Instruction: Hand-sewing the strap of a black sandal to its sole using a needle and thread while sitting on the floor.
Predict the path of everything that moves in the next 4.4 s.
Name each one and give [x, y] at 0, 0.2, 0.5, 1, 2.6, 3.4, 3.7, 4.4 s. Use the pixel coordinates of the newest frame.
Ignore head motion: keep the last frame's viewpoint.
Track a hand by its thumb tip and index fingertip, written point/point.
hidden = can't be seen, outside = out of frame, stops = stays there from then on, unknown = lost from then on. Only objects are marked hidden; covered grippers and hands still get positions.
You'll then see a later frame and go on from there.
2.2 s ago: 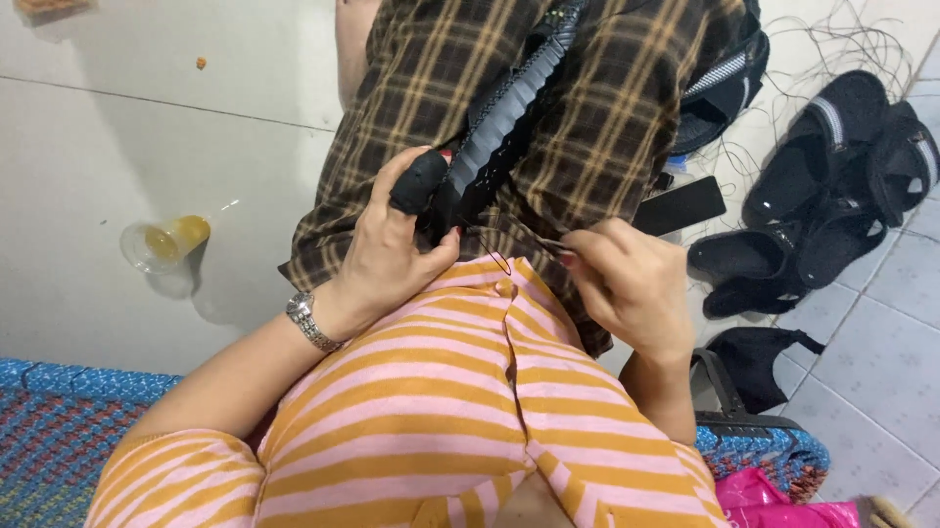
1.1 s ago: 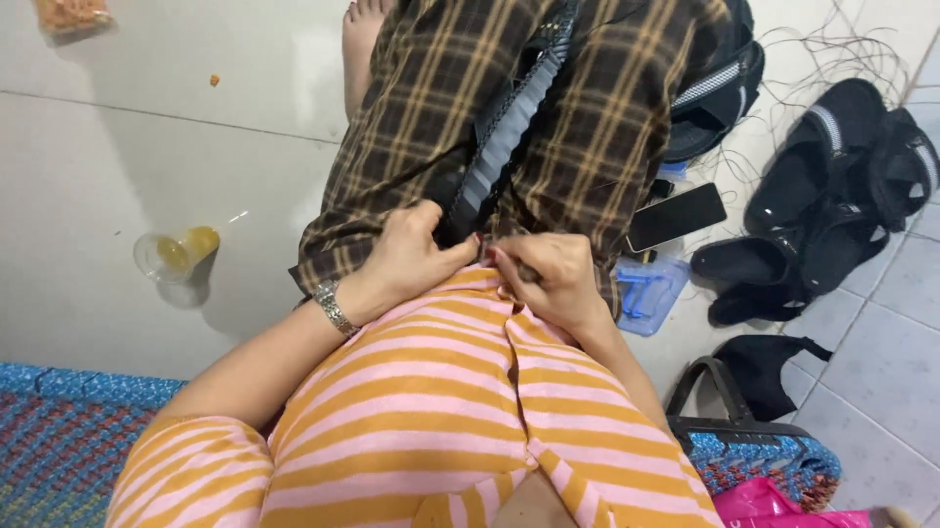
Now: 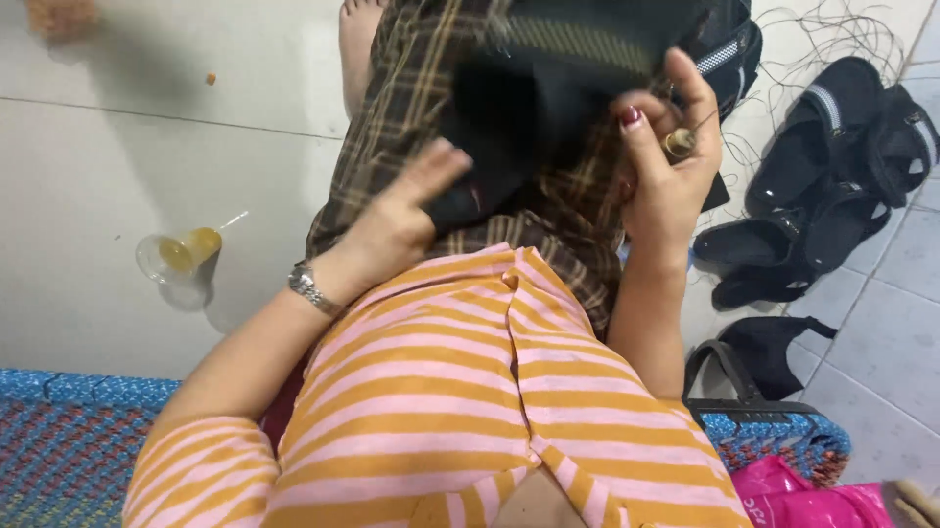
black sandal with studded strap: [551, 81] [543, 94] [542, 97] [546, 91] [606, 181] [668, 37] [607, 56] [607, 75]
sewing awl with wooden handle: [677, 141] [648, 176] [651, 188] [705, 211] [749, 205] [754, 104] [656, 97] [661, 207]
black sewing thread: hidden hidden hidden [632, 231] hidden hidden [490, 110] hidden
left hand: [449, 238]/[465, 213] [422, 207]/[457, 188] [465, 158]/[447, 95] [485, 69]/[462, 89] outside unknown
right hand: [628, 123]/[683, 62] [615, 162]/[656, 111] [616, 174]/[645, 134] [679, 190]/[706, 169] [689, 191]/[753, 123] [719, 81]/[754, 6] [609, 90]/[639, 16] [647, 227]/[626, 174]

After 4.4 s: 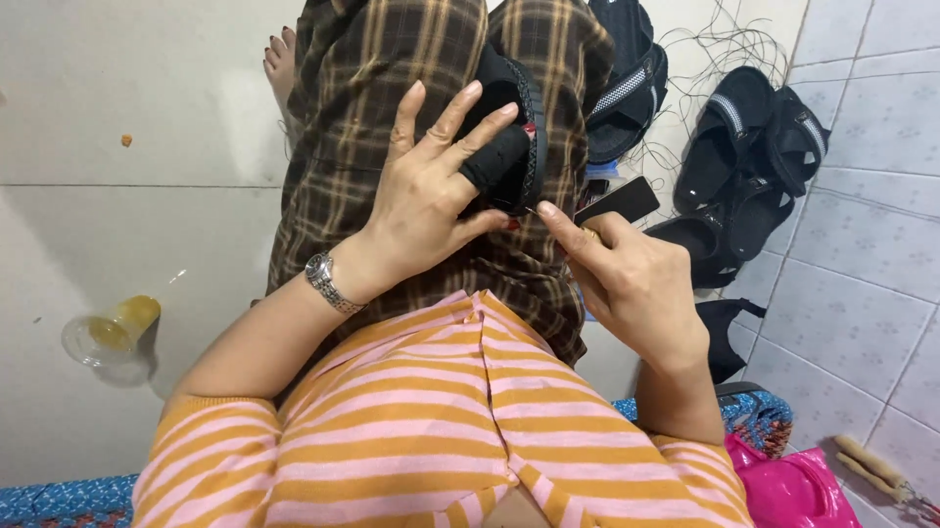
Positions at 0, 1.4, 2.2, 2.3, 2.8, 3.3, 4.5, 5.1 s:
sewing awl with wooden handle: [582, 232] [572, 225] [562, 216] [553, 216] [621, 276] [591, 276] [842, 343] [574, 245]
black sewing thread: hidden hidden hidden hidden hidden [537, 247] [380, 171] [523, 226]
left hand: [505, 213]/[519, 144] [520, 207]/[525, 182] [485, 277]/[483, 259] [496, 251]/[514, 254] [506, 247]/[521, 219] [514, 224]/[520, 189] [177, 72]/[144, 53] [513, 195]/[472, 214]
right hand: [573, 250]/[546, 206] [585, 248]/[551, 207] [563, 233]/[565, 212] [561, 235]/[552, 213] [637, 300]/[581, 250] [545, 266]/[550, 254] [880, 332]/[862, 338] [530, 227]/[534, 237]

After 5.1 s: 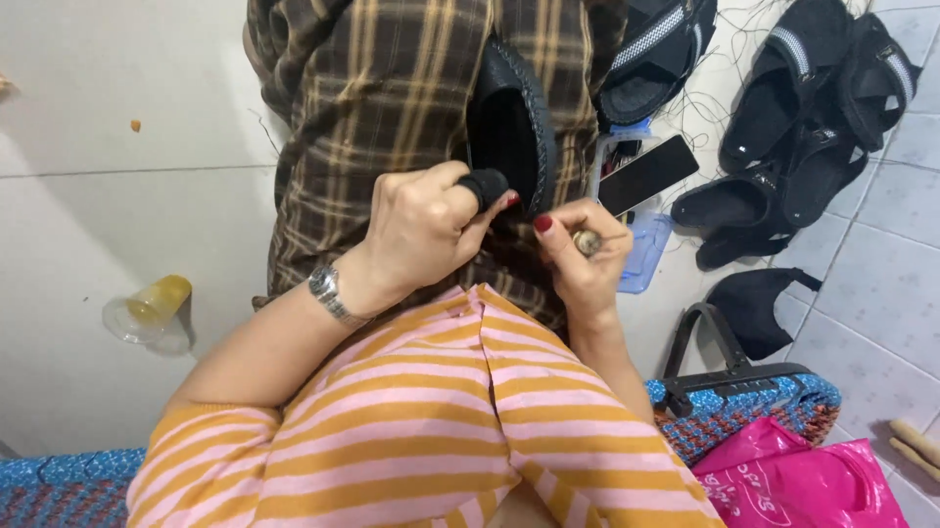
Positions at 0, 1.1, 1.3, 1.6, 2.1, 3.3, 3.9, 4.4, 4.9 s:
sewing awl with wooden handle: [586, 241] [592, 237] [604, 234] [589, 242] [574, 239] [535, 226] [531, 230] [535, 227] [587, 284]
black sewing thread: [529, 223] [567, 179] [575, 170] hidden hidden [510, 251] [461, 295] [518, 230] [534, 260]
left hand: [514, 194]/[470, 214] [502, 237]/[522, 137] [532, 206]/[535, 156] [510, 175]/[533, 155] [506, 188]/[514, 183] [473, 279]/[500, 249] [420, 322]/[417, 324] [495, 255]/[504, 233] [503, 238]/[506, 200]
right hand: [538, 221]/[543, 232] [593, 256]/[546, 215] [610, 254]/[562, 206] [587, 264]/[555, 208] [579, 264]/[545, 225] [550, 244]/[544, 228] [543, 243]/[541, 234] [559, 244]/[549, 226] [537, 291]/[545, 283]

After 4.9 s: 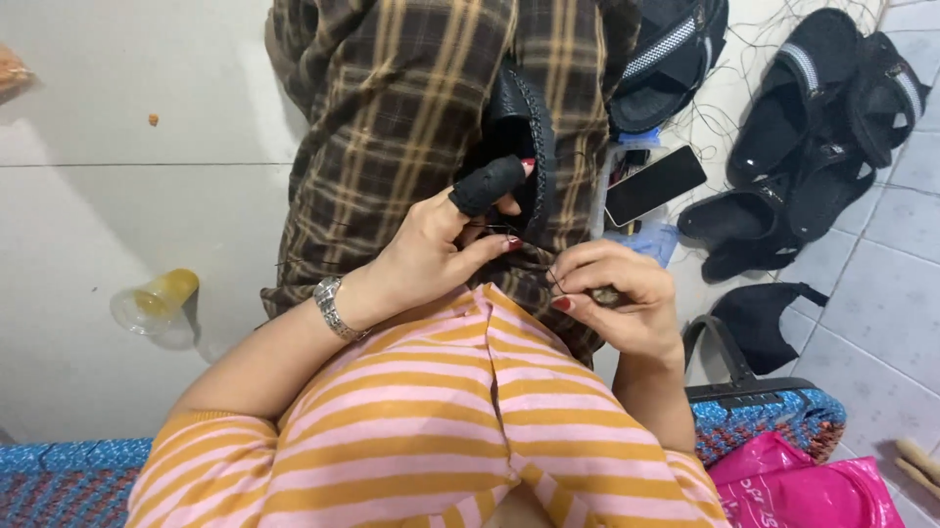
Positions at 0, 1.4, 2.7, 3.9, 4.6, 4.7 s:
black sandal with studded strap: [519, 144] [511, 157] [511, 157] [514, 157] [511, 165] [511, 165]
sewing awl with wooden handle: [602, 295] [878, 308] [582, 254] [564, 244] [533, 240] [534, 243]
black sewing thread: [549, 268] [587, 257] [394, 205] hidden [261, 198] [268, 212]
left hand: [519, 245]/[523, 207] [330, 188]/[322, 197] [140, 120]/[87, 99] [521, 207]/[521, 183] [493, 264]/[497, 254] [495, 253]/[495, 239]
right hand: [550, 300]/[559, 292] [837, 284]/[840, 259] [579, 277]/[547, 234] [567, 264]/[540, 228] [550, 262]/[536, 243] [549, 259]/[540, 242]

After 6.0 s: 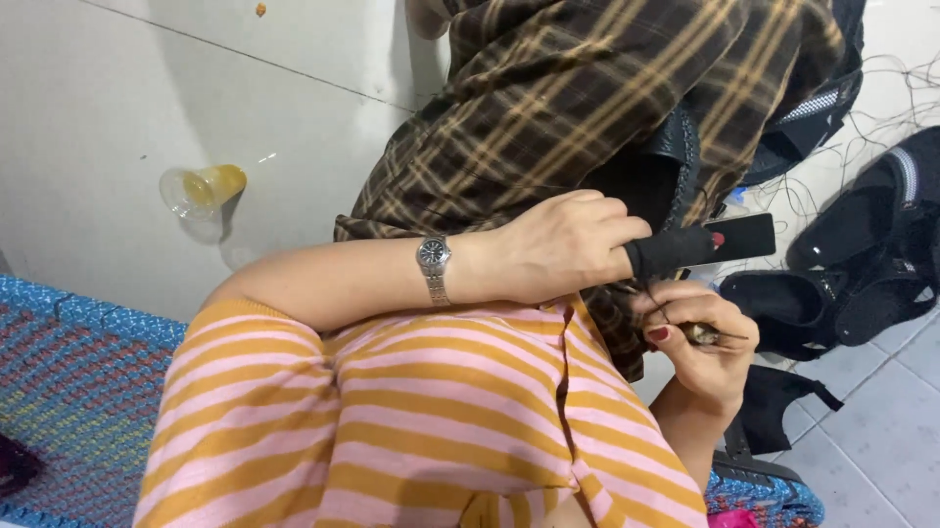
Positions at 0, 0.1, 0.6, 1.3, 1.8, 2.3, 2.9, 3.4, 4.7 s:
black sandal with studded strap: [658, 176] [658, 176] [658, 176] [658, 176] [658, 176] [658, 176] [652, 190] [647, 195] [656, 187]
sewing awl with wooden handle: [699, 334] [700, 322] [625, 322] [680, 312] [676, 294] [679, 291] [694, 306] [675, 301] [658, 275]
black sewing thread: [656, 305] [646, 291] [577, 287] [628, 274] [632, 254] [404, 52] hidden hidden [628, 271]
left hand: [646, 248]/[618, 255] [627, 256]/[629, 251] [574, 302]/[615, 262] [608, 260]/[577, 247] [637, 228]/[605, 221] [277, 30]/[258, 8] [629, 257]/[658, 198] [629, 273]/[632, 226] [598, 276]/[613, 261]
right hand: [648, 322]/[653, 320] [666, 317]/[672, 313] [602, 311]/[607, 286] [644, 288]/[666, 268] [632, 263]/[633, 269] [678, 332]/[671, 280] [681, 320]/[671, 258] [675, 322]/[664, 269] [672, 311]/[659, 274]

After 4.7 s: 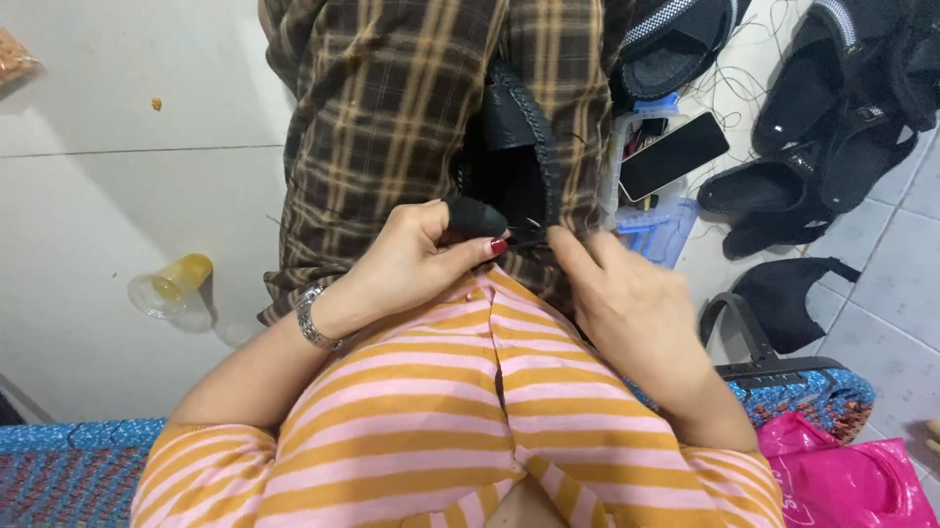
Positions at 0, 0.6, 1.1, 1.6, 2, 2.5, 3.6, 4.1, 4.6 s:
black sandal with studded strap: [514, 154] [503, 151] [514, 151] [489, 160] [489, 160] [489, 160] [506, 159] stops
sewing awl with wooden handle: [555, 236] [601, 280] [633, 267] [848, 297] [580, 271] [568, 251] [590, 248] [570, 246] [565, 238]
black sewing thread: [521, 243] [535, 252] [552, 245] [579, 250] [516, 256] [505, 233] hidden hidden hidden
left hand: [495, 258]/[504, 239] [506, 244]/[508, 206] [506, 247]/[502, 224] [185, 114]/[144, 104] [475, 260]/[452, 256] [491, 216]/[457, 228] [524, 225]/[523, 163] [518, 231]/[495, 209] [524, 221]/[514, 172]
right hand: [582, 265]/[553, 235] [546, 296]/[557, 276] [592, 264]/[583, 262] [809, 252]/[818, 249] [539, 264]/[547, 230] [518, 247]/[520, 254] [590, 273]/[553, 214] [582, 270]/[550, 227] [554, 250]/[534, 222]

